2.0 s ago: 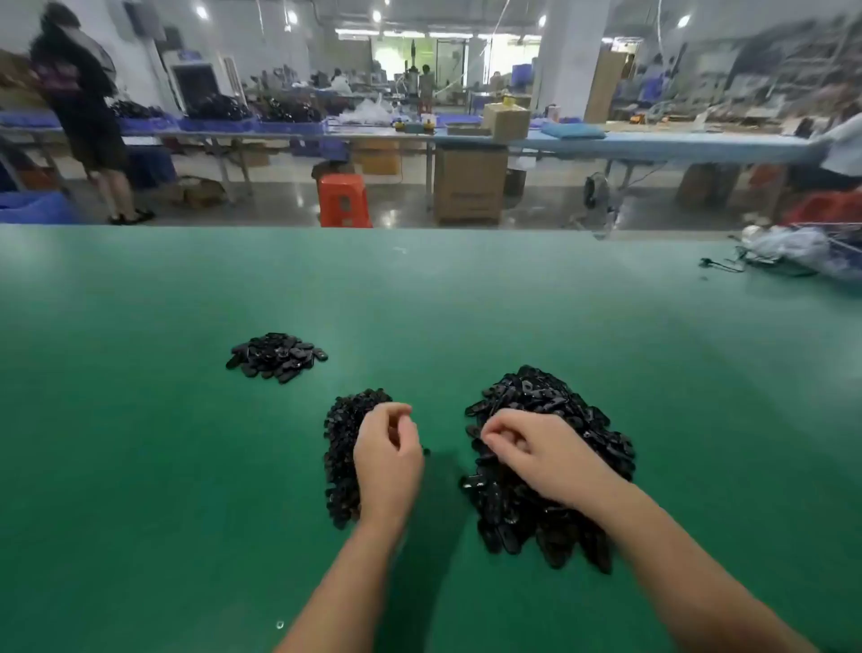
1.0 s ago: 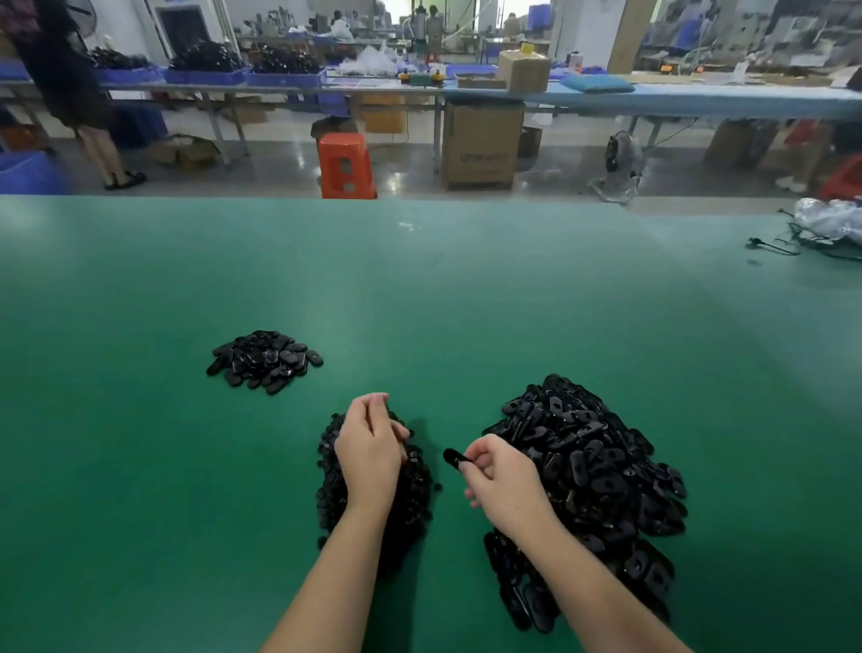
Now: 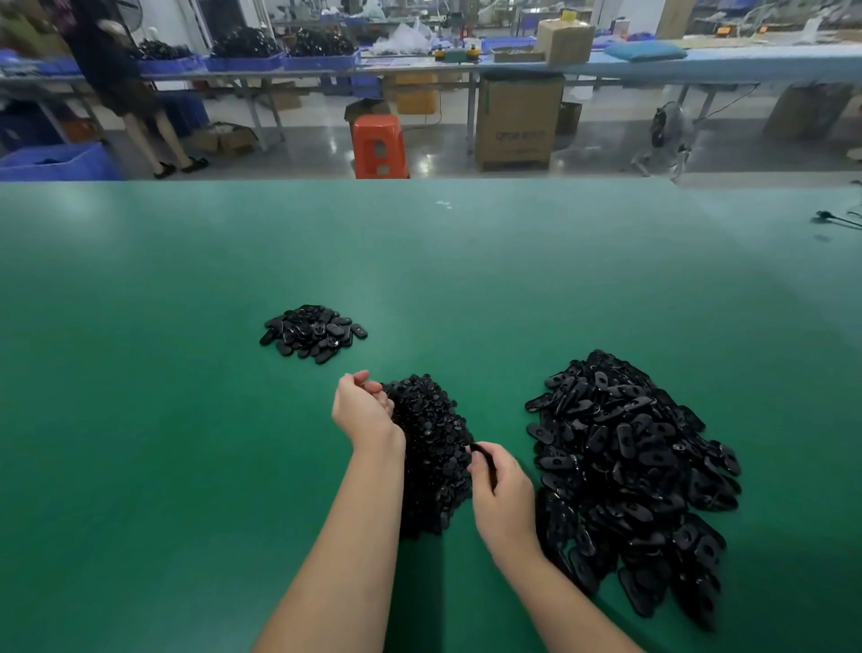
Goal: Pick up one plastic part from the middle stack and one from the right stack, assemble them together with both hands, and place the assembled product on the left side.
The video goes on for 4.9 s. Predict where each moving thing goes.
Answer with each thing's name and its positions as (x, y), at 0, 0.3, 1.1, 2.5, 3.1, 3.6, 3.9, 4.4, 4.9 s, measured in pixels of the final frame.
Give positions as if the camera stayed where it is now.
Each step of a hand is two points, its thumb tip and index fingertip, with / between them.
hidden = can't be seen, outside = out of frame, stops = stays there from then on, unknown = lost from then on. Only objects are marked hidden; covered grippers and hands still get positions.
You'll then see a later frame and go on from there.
black oval plastic shell: (485, 459) (472, 421) (509, 404) (475, 422) (475, 424) (475, 430) (476, 434) (473, 427) (486, 422)
small round black plastic piece: (410, 427) (419, 424) (468, 397) (460, 422) (463, 425) (468, 431) hidden hidden hidden
left hand: (359, 384)/(369, 379) (373, 377)/(387, 370) (453, 391)/(463, 412) (458, 427)/(460, 430) (465, 436)/(465, 434) (467, 440)/(465, 440) (466, 437)/(465, 439) (466, 432)/(469, 438) (477, 429)/(476, 415)
right hand: (478, 454)/(470, 450) (458, 422)/(451, 420) (471, 397)/(473, 398) (486, 419)/(485, 416) (490, 428)/(492, 428) (483, 438)/(487, 434) (479, 445)/(481, 437) (482, 442)/(483, 441) (486, 431)/(490, 430)

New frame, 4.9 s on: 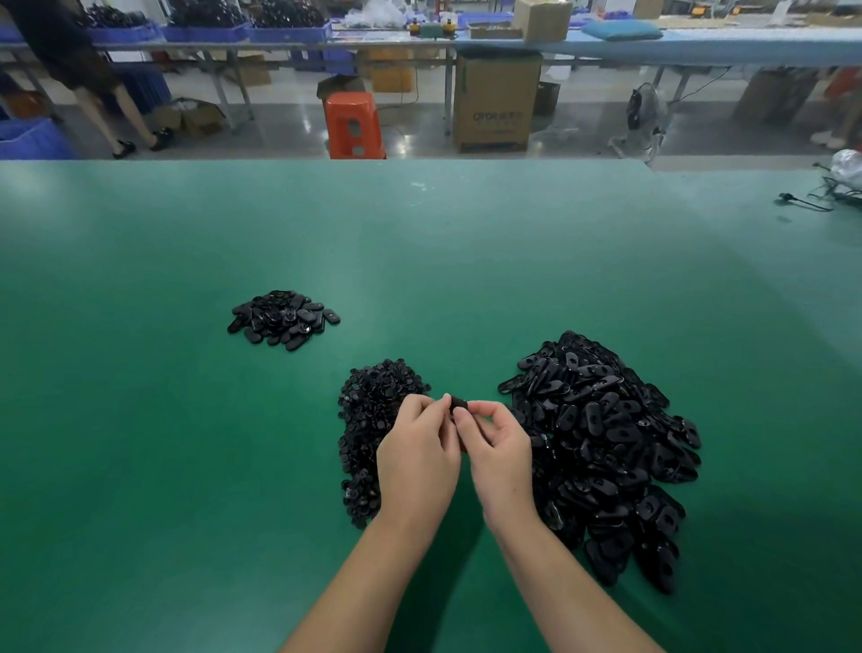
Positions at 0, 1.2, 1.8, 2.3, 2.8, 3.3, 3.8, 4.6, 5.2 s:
black oval plastic shell: (457, 404) (459, 414) (459, 416) (457, 415) (451, 416) (453, 416) (404, 399) (284, 404) (271, 409)
left hand: (447, 411)/(447, 397) (447, 418)/(445, 423) (445, 422)/(447, 426) (438, 419)/(446, 420) (436, 427)/(439, 427) (436, 426)/(441, 427) (396, 412)/(398, 410) (284, 423)/(287, 412) (410, 401)/(418, 386)
right hand: (457, 413)/(461, 412) (452, 420)/(448, 408) (447, 424)/(446, 408) (447, 426)/(442, 416) (448, 425)/(438, 414) (448, 425)/(441, 418) (463, 416)/(453, 387) (509, 431)/(511, 423) (538, 401)/(525, 393)

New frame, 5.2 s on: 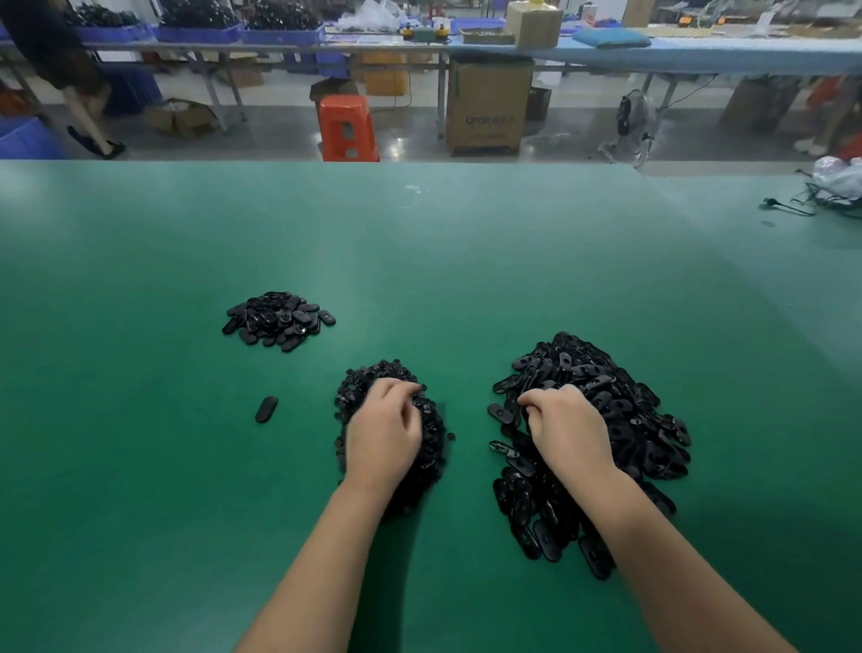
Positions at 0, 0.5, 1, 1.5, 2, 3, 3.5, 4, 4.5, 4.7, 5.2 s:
black oval plastic shell: hidden (501, 409) (475, 413) (459, 440) (462, 439) (471, 417) (470, 417) (472, 417) (472, 417) (471, 412) (473, 399)
small round black plastic piece: hidden hidden hidden hidden hidden (446, 415) (457, 416) (463, 418) (464, 417) hidden hidden
left hand: (407, 401)/(415, 386) (490, 406)/(498, 417) (460, 409)/(471, 399) (416, 399)/(419, 390) (363, 413)/(358, 425) (441, 418)/(445, 406) (452, 423)/(457, 416) (460, 424)/(463, 422) (459, 423)/(462, 422) (455, 418)/(461, 414) (456, 409)/(456, 398)
right hand: (533, 400)/(520, 392) (505, 401)/(495, 394) (482, 416)/(482, 400) (452, 444)/(453, 439) (459, 441)/(455, 431) (482, 418)/(471, 409) (474, 425)/(464, 411) (477, 430)/(463, 410) (471, 430)/(461, 411) (470, 421)/(461, 410) (469, 403)/(465, 396)

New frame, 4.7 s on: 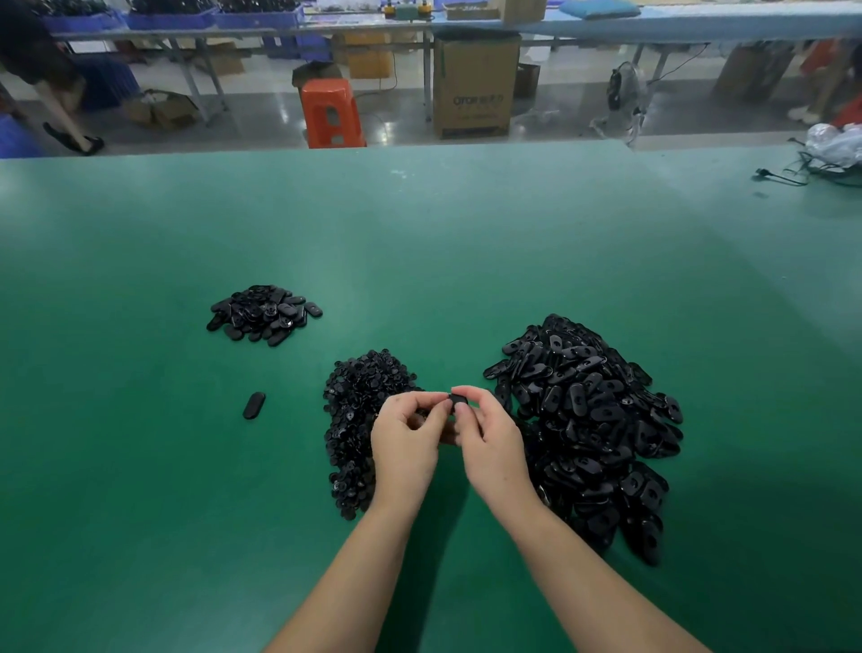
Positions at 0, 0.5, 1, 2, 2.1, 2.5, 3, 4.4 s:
black oval plastic shell: (457, 400) (458, 386) (453, 389) (439, 397) (438, 395) (338, 393) (262, 399) (256, 399)
left hand: (443, 406)/(448, 401) (444, 397)/(443, 385) (441, 401)/(448, 400) (420, 406)/(432, 410) (424, 406)/(433, 407) (340, 394)/(341, 397) (259, 414)/(257, 404) (458, 410)/(460, 403)
right hand: (459, 408)/(448, 397) (457, 390)/(452, 383) (453, 395)/(443, 387) (438, 403)/(429, 399) (438, 402)/(428, 399) (455, 396)/(452, 379) (474, 422)/(481, 405) (467, 400)/(467, 386)

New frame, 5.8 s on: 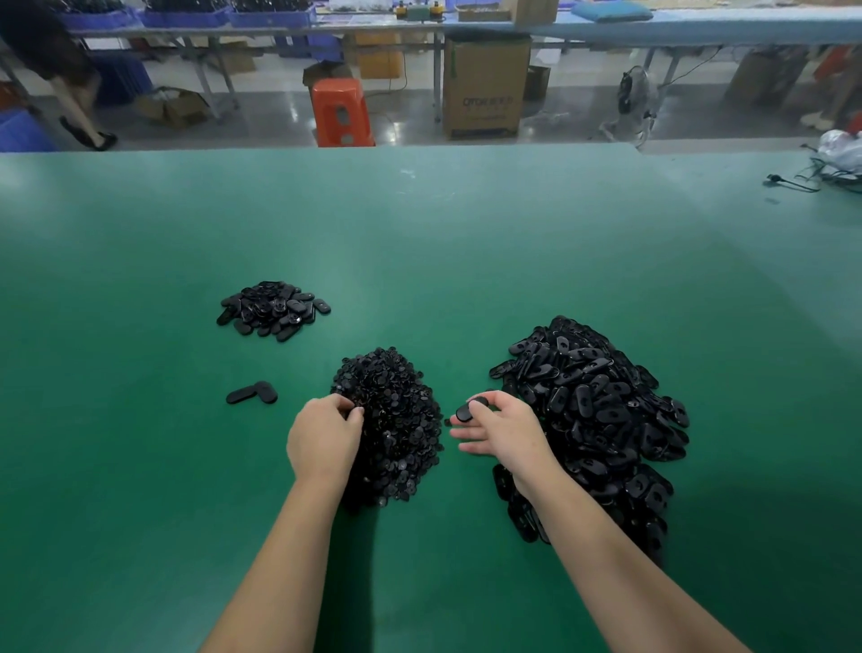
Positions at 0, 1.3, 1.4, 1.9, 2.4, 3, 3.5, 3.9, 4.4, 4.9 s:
black oval plastic shell: (471, 409) (462, 401) (458, 404) (455, 404) (456, 403) (461, 391) (466, 396) stops
left hand: (352, 406)/(353, 410) (438, 397)/(441, 390) (438, 401)/(442, 394) (441, 406)/(448, 405) (441, 407)/(444, 407) (449, 403)/(462, 388) (450, 397)/(455, 391) (449, 402)/(452, 402) (447, 409)/(450, 413) (445, 404)/(455, 406)
right hand: (473, 404)/(464, 410) (475, 398)/(464, 399) (472, 401)/(463, 398) (461, 413)/(452, 400) (465, 415)/(455, 402) (465, 399)/(461, 392) (462, 401)/(458, 394) (463, 406)/(457, 396) stops

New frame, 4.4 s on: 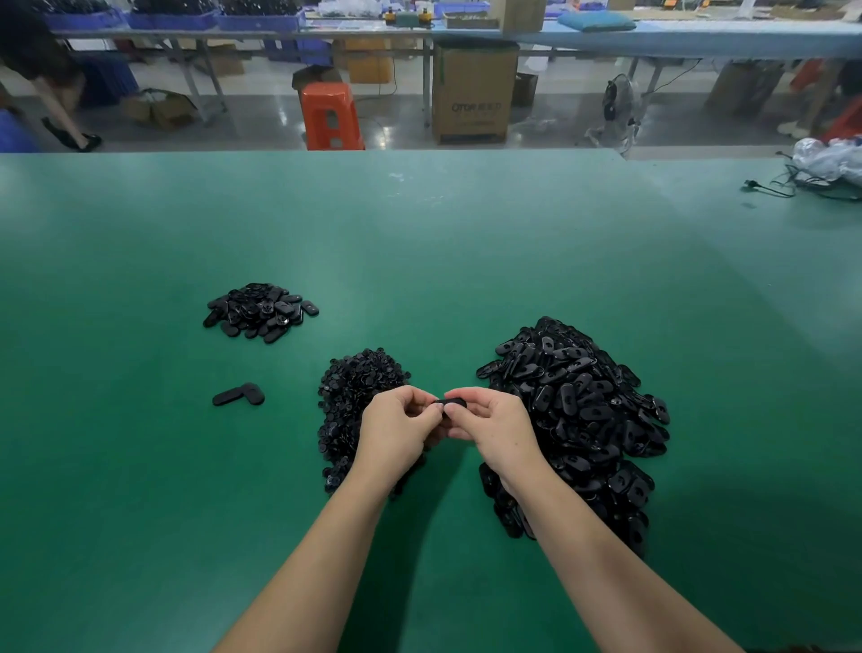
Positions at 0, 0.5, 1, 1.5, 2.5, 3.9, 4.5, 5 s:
black oval plastic shell: (451, 403) (454, 400) (408, 397) (245, 408) stops
black oval plastic shell: hidden hidden hidden hidden (497, 401) (464, 395) (487, 394) (469, 395)
left hand: (434, 408)/(437, 412) (432, 403)/(442, 405) (397, 403)/(398, 402) (233, 420)/(234, 408) (383, 400)/(377, 395) (444, 398)/(456, 393) (447, 398)/(457, 395) (451, 398)/(455, 397)
right hand: (447, 410)/(444, 399) (451, 407)/(447, 400) (466, 399)/(455, 386) (558, 400)/(565, 379) (511, 401)/(501, 392) (460, 406)/(463, 379) (482, 396)/(492, 383) (478, 398)/(469, 395)

